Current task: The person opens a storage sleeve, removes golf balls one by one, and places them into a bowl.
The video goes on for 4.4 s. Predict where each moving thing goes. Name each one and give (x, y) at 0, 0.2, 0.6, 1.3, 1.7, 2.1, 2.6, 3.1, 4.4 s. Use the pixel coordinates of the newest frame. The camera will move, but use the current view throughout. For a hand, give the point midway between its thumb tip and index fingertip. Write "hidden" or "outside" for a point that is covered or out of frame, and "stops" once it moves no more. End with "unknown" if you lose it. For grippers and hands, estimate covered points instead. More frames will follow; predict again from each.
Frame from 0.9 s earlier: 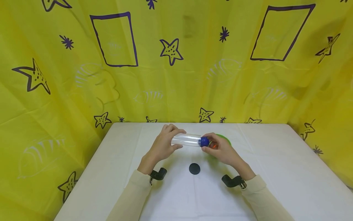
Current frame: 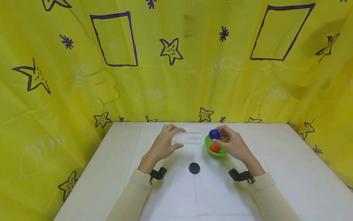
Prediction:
blue golf ball: (215, 134) (217, 133) (222, 132) (226, 135) (227, 137) (227, 141) (226, 145) (225, 145) (222, 149)
right hand: (216, 137) (219, 135) (223, 134) (228, 137) (229, 139) (229, 143) (227, 146) (227, 147) (232, 137)

